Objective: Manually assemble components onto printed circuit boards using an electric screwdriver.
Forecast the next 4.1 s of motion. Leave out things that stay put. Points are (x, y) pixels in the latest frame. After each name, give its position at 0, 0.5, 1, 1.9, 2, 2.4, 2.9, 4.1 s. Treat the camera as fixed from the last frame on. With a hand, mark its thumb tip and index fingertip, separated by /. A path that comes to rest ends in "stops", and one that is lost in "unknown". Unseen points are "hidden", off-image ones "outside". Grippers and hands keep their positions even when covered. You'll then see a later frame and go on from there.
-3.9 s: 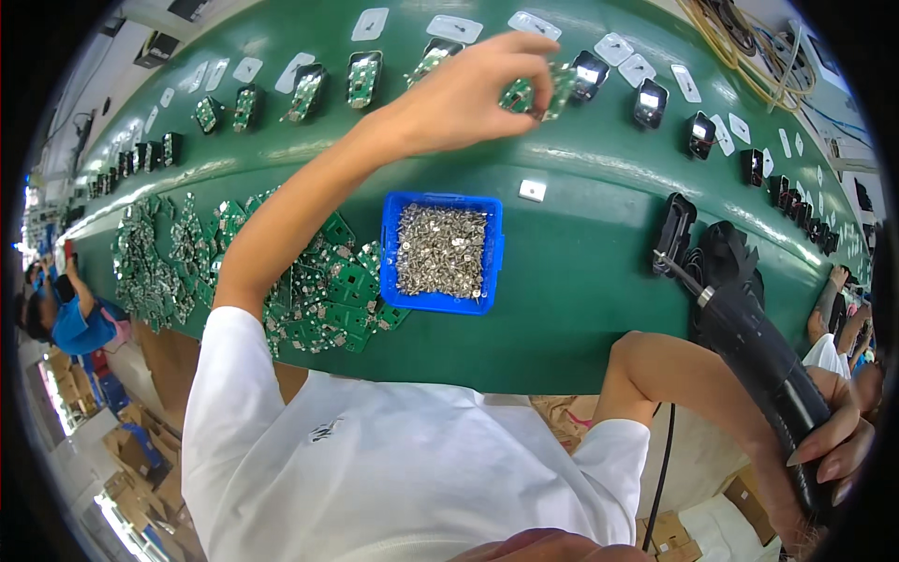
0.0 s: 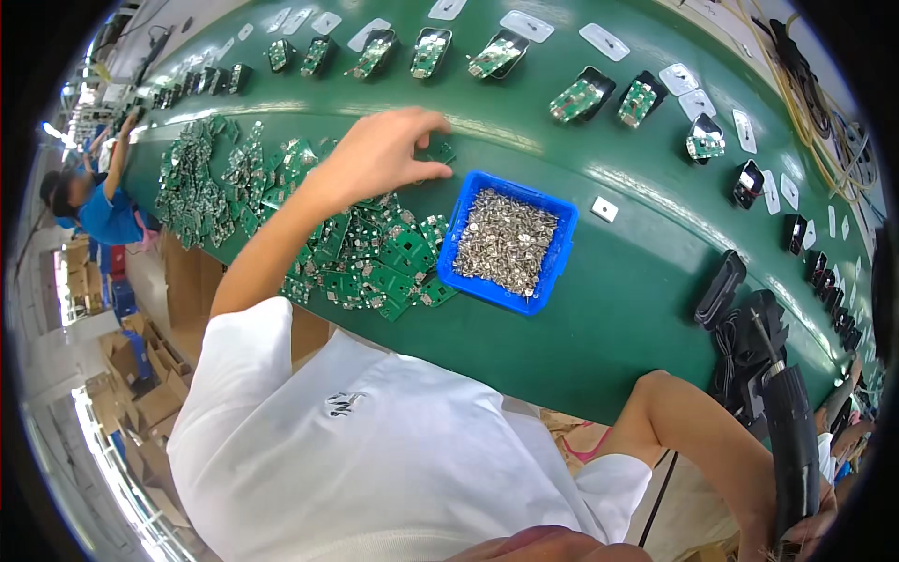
black electric screwdriver: hidden (774, 472) (800, 455) (857, 365) (858, 318) (845, 263) (841, 259) (823, 379)
green circuit board: (435, 149) (718, 181) (758, 178) (732, 179) stops
left hand: (433, 162)/(436, 138) (724, 173)/(728, 166) (767, 168)/(759, 170) (638, 194)/(626, 182) (528, 249)/(533, 244) (495, 278)/(504, 271) (511, 273)/(523, 264) (601, 349)/(608, 326)

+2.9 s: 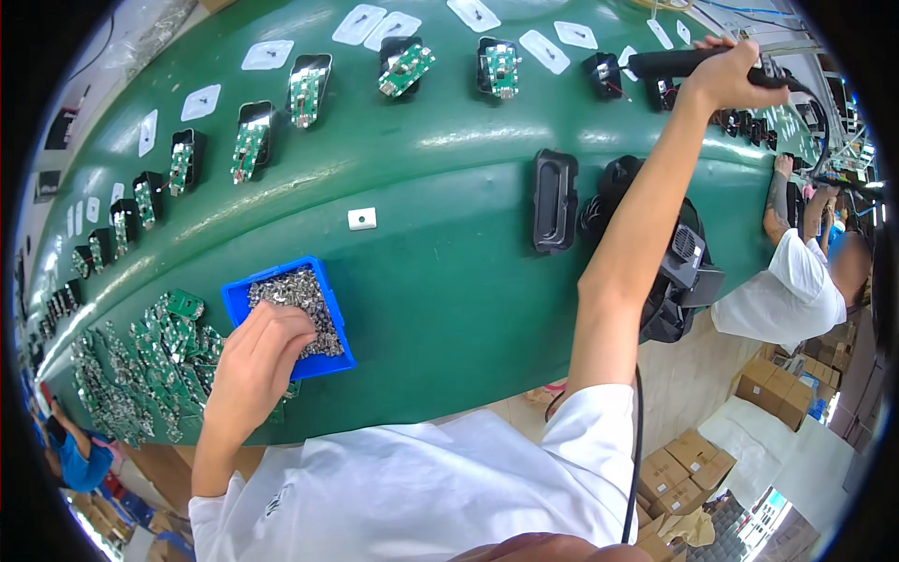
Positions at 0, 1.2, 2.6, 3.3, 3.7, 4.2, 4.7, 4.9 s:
black electric screwdriver: (695, 65) (746, 236) (457, 521) (776, 383) (770, 365) (769, 367) (772, 363) (779, 333)
green circuit board: hidden hidden hidden (415, 79) (605, 84) (598, 79) (579, 71) (572, 69)
left hand: (312, 343)/(310, 333) (401, 386)/(384, 368) (215, 310)/(196, 281) (396, 93)/(420, 74) (626, 97)/(613, 83) (634, 98)/(616, 77) (616, 77)/(593, 49) (592, 62)/(566, 31)

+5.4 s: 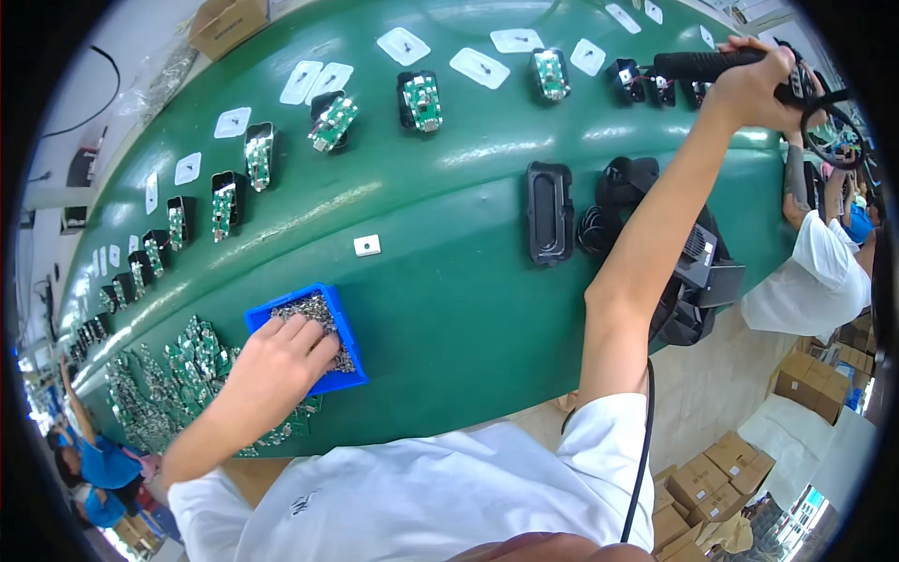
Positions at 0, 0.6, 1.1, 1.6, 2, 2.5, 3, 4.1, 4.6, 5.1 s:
black electric screwdriver: (719, 67) (710, 74) (699, 69) (688, 49) (673, 194) (647, 172) (586, 379) (452, 459) (445, 467) (441, 475)
black plastic housing: (627, 81) (627, 81) (627, 81) (615, 80) (606, 75) stops
left hand: (329, 361)/(324, 350) (335, 347)/(331, 342) (337, 344)/(334, 337) (346, 339)/(344, 332) (351, 331)/(347, 326) (347, 378)/(340, 376) (331, 409)/(323, 411) stops
right hand: (776, 51)/(800, 75) (767, 63)/(784, 80) (747, 41)/(769, 60) (727, 15)/(744, 26) (768, 131)/(773, 106) (720, 129)/(736, 116) (692, 389)/(719, 340) (482, 484)/(519, 445) (481, 511)/(506, 460) (497, 546)/(512, 494)

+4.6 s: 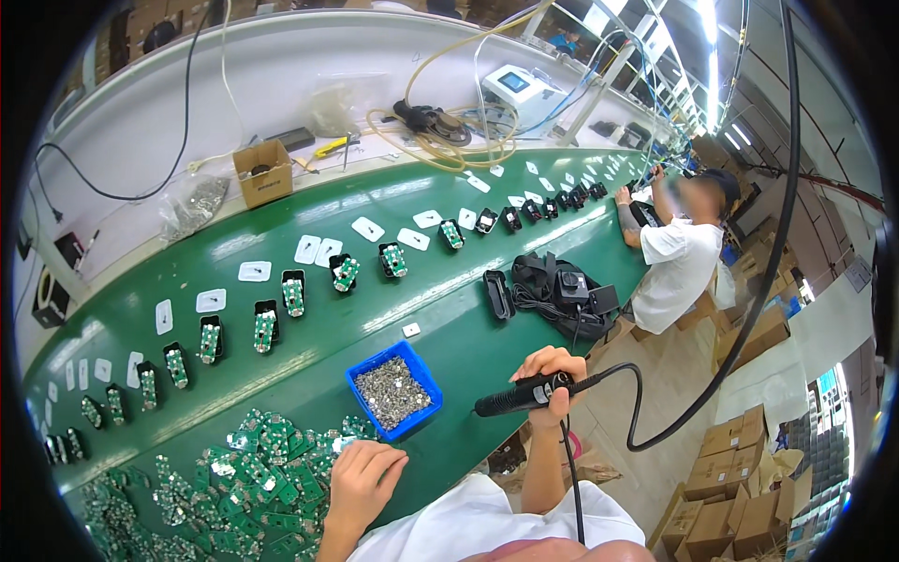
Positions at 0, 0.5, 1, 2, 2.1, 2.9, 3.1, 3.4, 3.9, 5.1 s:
black electric screwdriver: (523, 396) (525, 396) (580, 346) (577, 330) (576, 332) (562, 345) (562, 346) (571, 348) (570, 352) (579, 326)
left hand: (402, 463)/(400, 458) (401, 465)/(401, 461) (402, 457)/(402, 453) (408, 392)/(407, 389) (409, 392)/(408, 389) (463, 415)/(455, 397) (466, 415)/(458, 397) (469, 416)/(461, 399) (476, 415)/(468, 398) (443, 399)/(422, 365)
right hand: (559, 389)/(548, 371) (582, 391)/(564, 374) (689, 335)/(654, 313) (683, 295)/(659, 276) (683, 296)/(659, 276) (639, 284)/(636, 291) (637, 281)/(635, 290) (663, 289)/(649, 283) (660, 292)/(646, 290) (677, 283)/(661, 275)

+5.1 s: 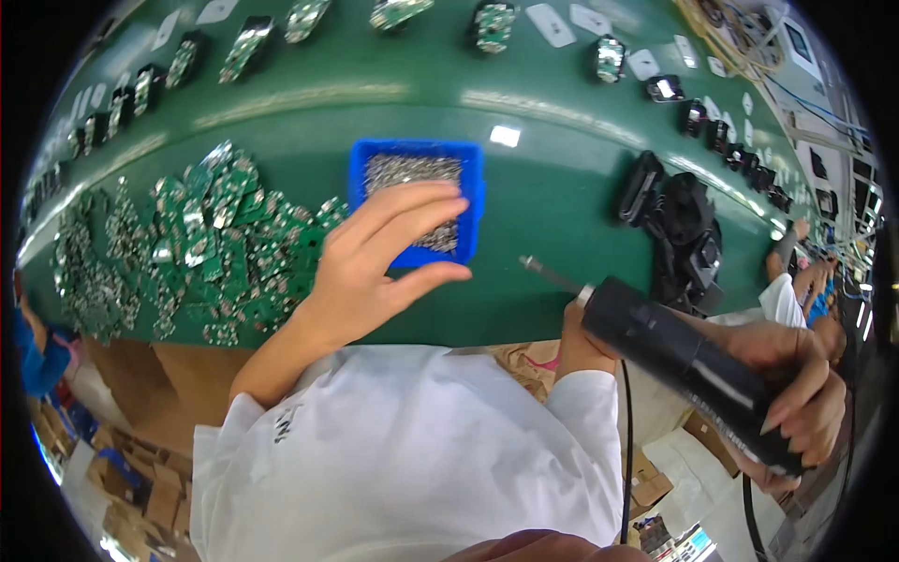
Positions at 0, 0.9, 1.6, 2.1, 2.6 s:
black electric screwdriver: (688, 365) (757, 142) (752, 137) stops
left hand: (457, 273)/(463, 209) (419, 216)/(434, 201) stops
right hand: (782, 495)/(791, 475) (816, 176)/(807, 169) (812, 169)/(804, 162) stops

